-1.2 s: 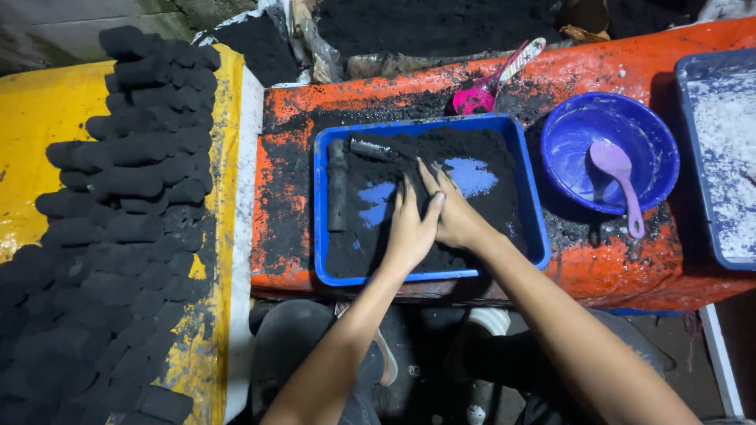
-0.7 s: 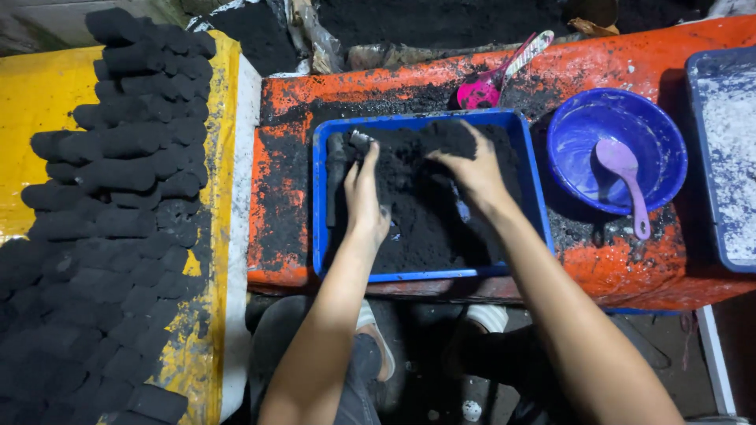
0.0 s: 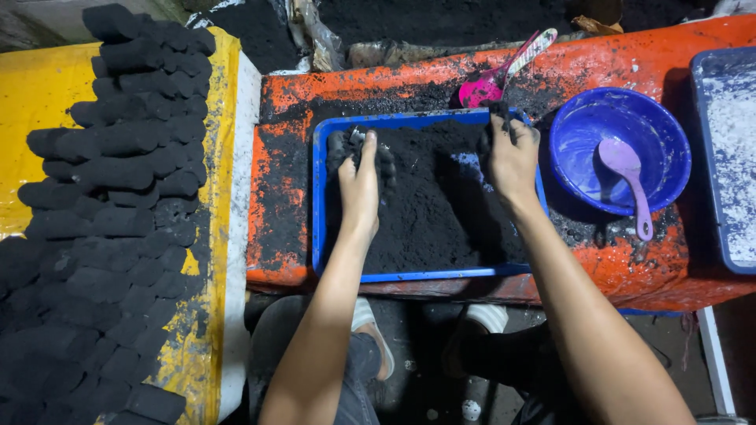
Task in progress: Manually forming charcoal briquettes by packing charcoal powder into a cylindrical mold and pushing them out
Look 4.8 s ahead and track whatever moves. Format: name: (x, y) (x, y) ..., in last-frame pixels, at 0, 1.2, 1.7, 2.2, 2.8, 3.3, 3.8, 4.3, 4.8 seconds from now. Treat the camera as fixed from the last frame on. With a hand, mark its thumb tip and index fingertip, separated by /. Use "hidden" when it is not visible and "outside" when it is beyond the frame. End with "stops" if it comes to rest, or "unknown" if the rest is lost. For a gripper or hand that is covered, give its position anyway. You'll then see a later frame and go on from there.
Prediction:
black charcoal powder: (428, 195) (426, 202) (421, 197) (429, 196) (425, 190) (420, 187) (433, 194) (431, 201) (432, 210)
left hand: (373, 132)/(387, 153) (429, 194)/(410, 170) (404, 185)/(401, 165) (392, 157)/(386, 151) (438, 176)/(417, 167) (371, 127)/(390, 143) (404, 154)/(397, 174) (405, 182)/(394, 167) (410, 252)/(413, 174)
right hand: (497, 115)/(486, 141) (425, 238)/(425, 156) (447, 187)/(441, 161) (484, 146)/(489, 130) (422, 222)/(426, 175) (454, 132)/(456, 143) (491, 149)/(488, 137) (489, 211)/(478, 147) (458, 239)/(435, 171)

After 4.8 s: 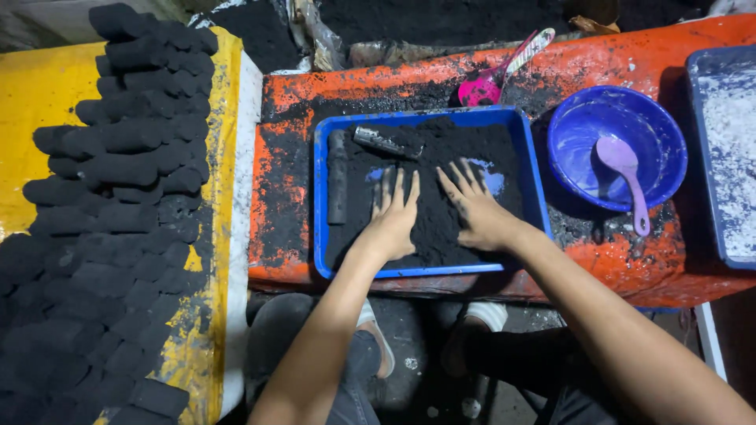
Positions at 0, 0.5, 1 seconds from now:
black charcoal powder: (432, 207) (428, 163) (433, 190)
left hand: (411, 249)/(414, 171) (421, 175)/(408, 148) (396, 144)/(403, 164)
right hand: (459, 236)/(436, 168) (434, 167)/(436, 144) (481, 126)/(475, 126)

